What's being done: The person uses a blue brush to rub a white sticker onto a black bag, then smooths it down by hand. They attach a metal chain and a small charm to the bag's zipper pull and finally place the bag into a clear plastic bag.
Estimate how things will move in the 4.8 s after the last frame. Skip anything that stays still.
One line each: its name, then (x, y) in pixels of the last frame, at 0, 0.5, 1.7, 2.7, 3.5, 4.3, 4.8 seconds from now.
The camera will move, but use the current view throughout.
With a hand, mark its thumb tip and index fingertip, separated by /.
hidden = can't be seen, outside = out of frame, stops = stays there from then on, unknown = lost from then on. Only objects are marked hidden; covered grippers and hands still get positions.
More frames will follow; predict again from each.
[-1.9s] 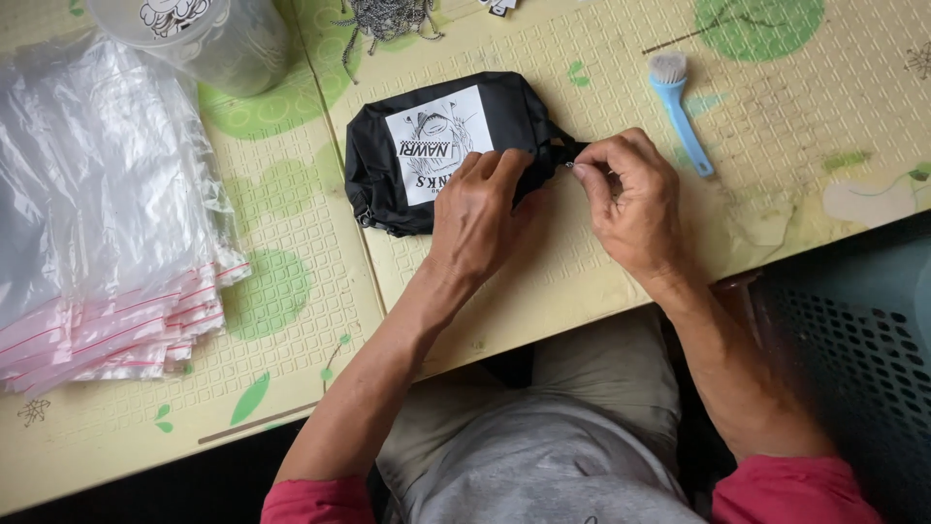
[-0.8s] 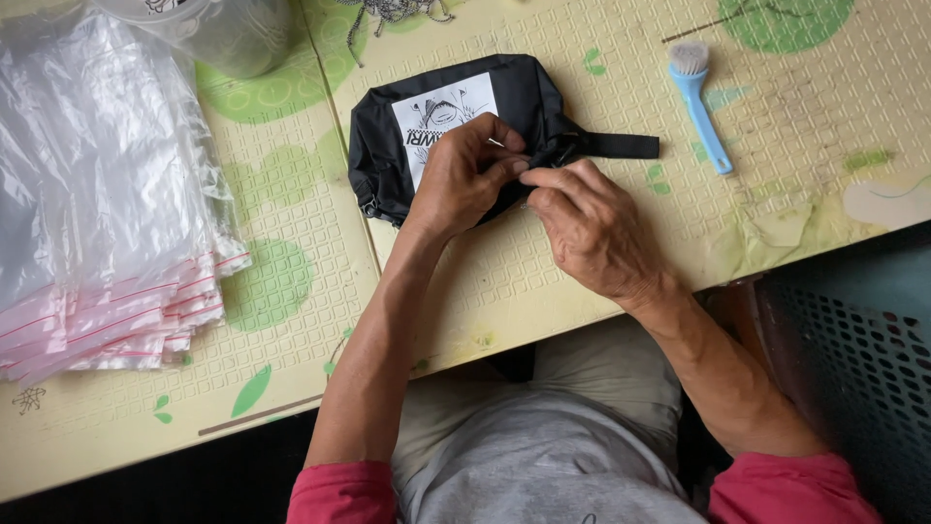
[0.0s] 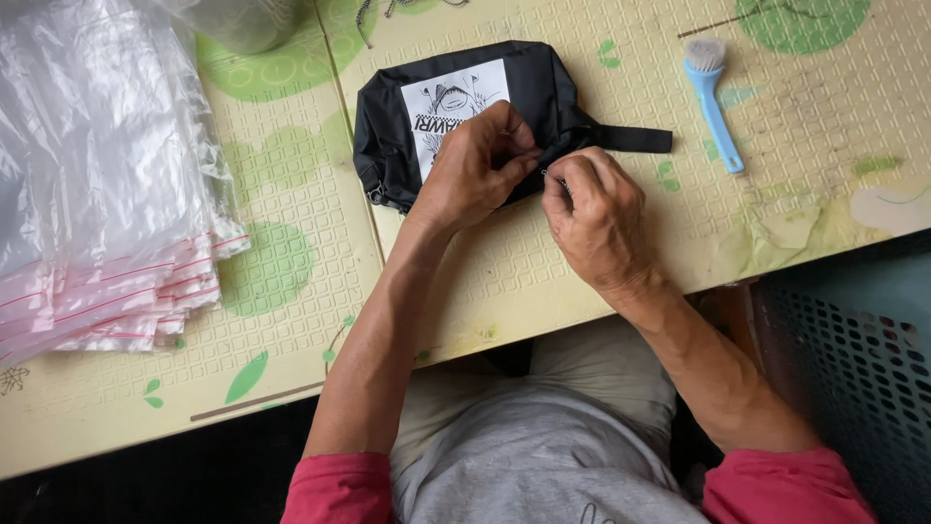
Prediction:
left hand: (533, 163)/(533, 146) (527, 170)/(532, 159) (530, 163)/(533, 154) (531, 173)/(547, 169) (546, 173)/(546, 167) (535, 168)/(539, 158) (536, 165)/(538, 157)
right hand: (556, 170)/(555, 178) (556, 171)/(554, 180) (547, 163)/(551, 163) (557, 160)/(560, 168) (562, 162)/(565, 166) (564, 168)/(563, 152) (561, 158)/(559, 158)

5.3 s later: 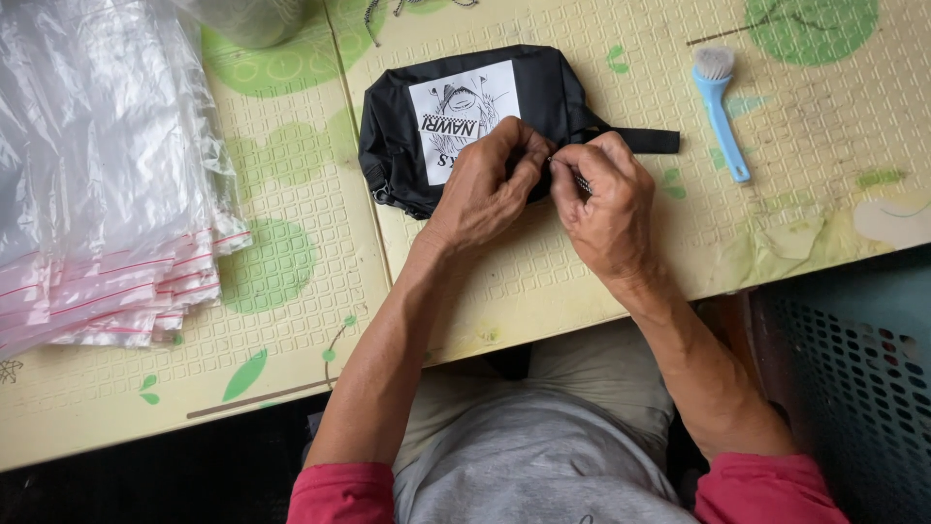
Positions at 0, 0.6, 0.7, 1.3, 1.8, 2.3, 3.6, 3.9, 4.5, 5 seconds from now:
skull and crossbones charm: hidden hidden hidden hidden hidden hidden hidden hidden (510, 143) (528, 161)
left hand: (534, 157)/(541, 154) (544, 151)/(532, 137) (544, 150)/(535, 137) (542, 140)/(541, 139) (541, 150)/(534, 142) outside outside unknown

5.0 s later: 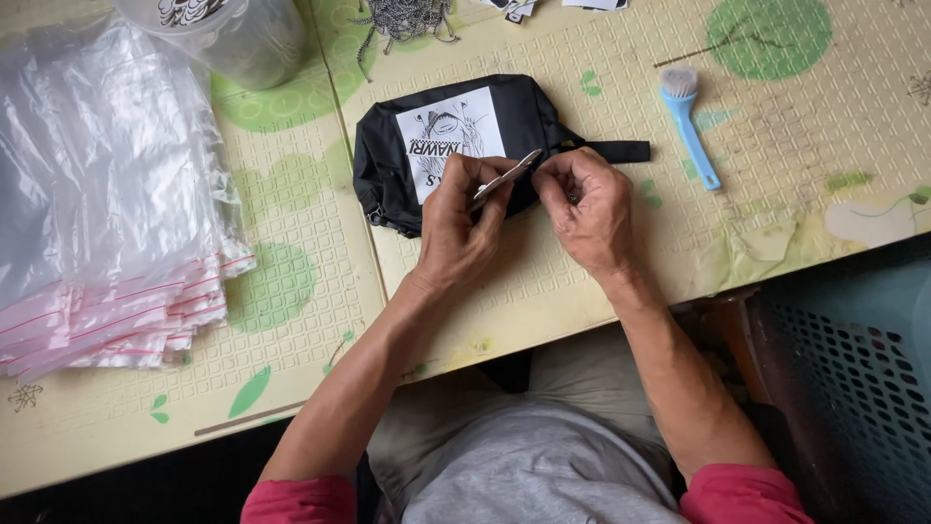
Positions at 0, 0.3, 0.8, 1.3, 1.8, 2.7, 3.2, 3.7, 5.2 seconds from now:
skull and crossbones charm: (505, 178) (513, 178) (521, 190) (527, 194) (525, 191) (526, 208) (528, 211) (510, 170) (508, 178)
left hand: (511, 185)/(500, 184) (510, 188)/(502, 187) (517, 196)/(509, 195) (520, 185)/(516, 168) (527, 170)/(519, 142) (521, 174)/(528, 171) (534, 185)/(532, 185) (562, 191)/(559, 195) (528, 183)/(532, 168)
right hand: (538, 172)/(539, 177) (540, 172)/(541, 175) (544, 171)/(542, 174) (548, 171)/(541, 172) (546, 169)/(542, 173) (555, 185)/(538, 184) (555, 181)/(548, 172) (555, 188)/(547, 168) (547, 176)/(537, 171)

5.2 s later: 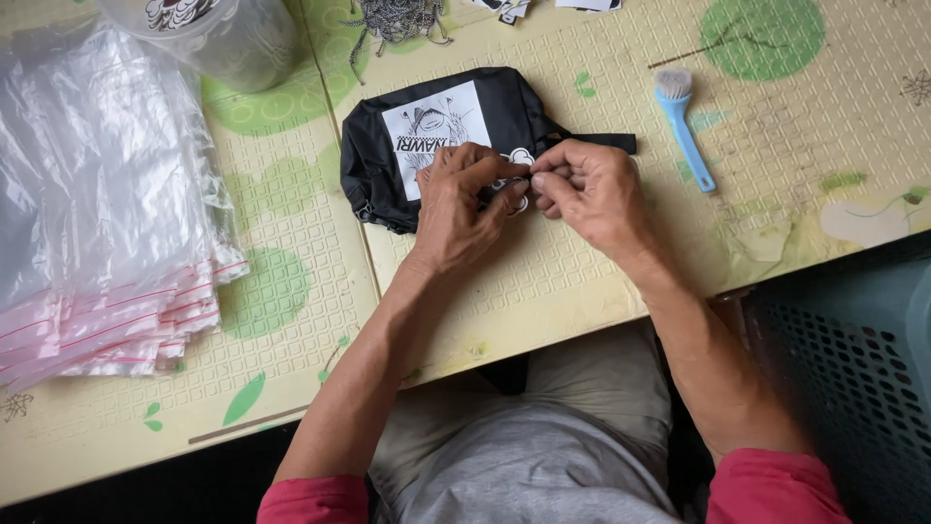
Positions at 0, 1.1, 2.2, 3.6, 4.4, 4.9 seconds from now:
metal ball chain: (529, 176) (528, 184) (519, 186) (530, 191) stops
left hand: (523, 188)/(527, 172) (519, 183)/(514, 179) (503, 167)/(508, 184) (502, 178)/(518, 176) (508, 185)/(516, 179) (508, 186)/(516, 181)
right hand: (542, 179)/(533, 175) (536, 186)/(538, 181) (525, 185)/(525, 193) (543, 195)/(536, 202) (537, 195)/(556, 184) (535, 198)/(556, 173)

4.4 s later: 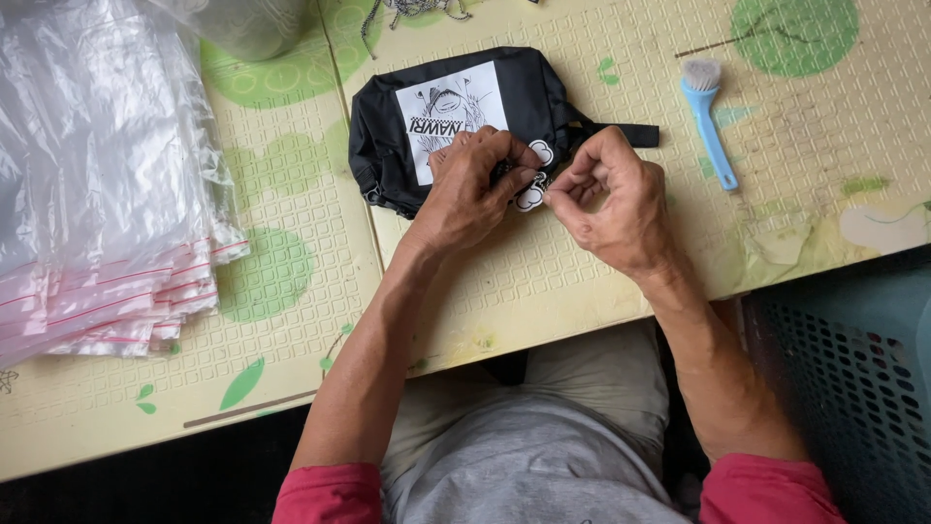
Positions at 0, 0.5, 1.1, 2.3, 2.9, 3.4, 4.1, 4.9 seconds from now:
metal ball chain: (543, 186) (543, 184) (543, 176) (559, 200) (554, 167) (546, 156) (554, 154) (553, 167)
skull and crossbones charm: (515, 173) (515, 175) (514, 174) (527, 173) (535, 170) (529, 170) stops
left hand: (529, 175)/(538, 170) (529, 177)/(537, 171) (528, 176)/(535, 173) (519, 161)/(515, 156) (538, 159)/(541, 157) (557, 174)/(547, 155) (551, 168)/(547, 166) (544, 172)/(539, 169)
right hand: (558, 187)/(580, 177) (554, 190)/(578, 165) (560, 172)/(578, 159) (586, 218)/(581, 223) (571, 155)/(563, 138) (555, 153)/(549, 156) (568, 152)/(566, 150) (562, 171)/(551, 175)

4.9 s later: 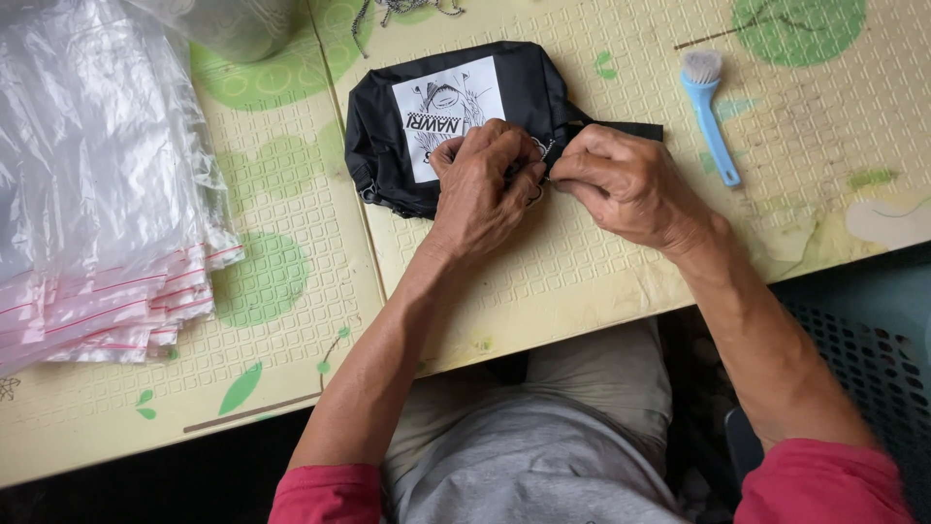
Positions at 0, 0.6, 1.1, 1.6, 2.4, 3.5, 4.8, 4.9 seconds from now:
metal ball chain: (547, 166) (544, 163) (558, 184) (545, 163) (544, 154) (544, 166) (539, 168) (532, 169)
skull and crossbones charm: (519, 170) (519, 169) (519, 169) (519, 171) (524, 166) (519, 169) (510, 173) (500, 173)
left hand: (538, 170)/(533, 167) (539, 168)/(535, 166) (538, 167)/(532, 164) (540, 169)/(534, 166) (539, 170)/(534, 166) (531, 177)/(529, 159) (474, 131)/(479, 118) (436, 119)/(444, 106)
right hand: (555, 170)/(545, 174) (546, 171)/(555, 174) (576, 158)/(571, 165) (550, 171)/(544, 182) (557, 160)/(550, 163) (553, 162)/(547, 169) (553, 172)/(547, 160) (542, 173)/(544, 162)

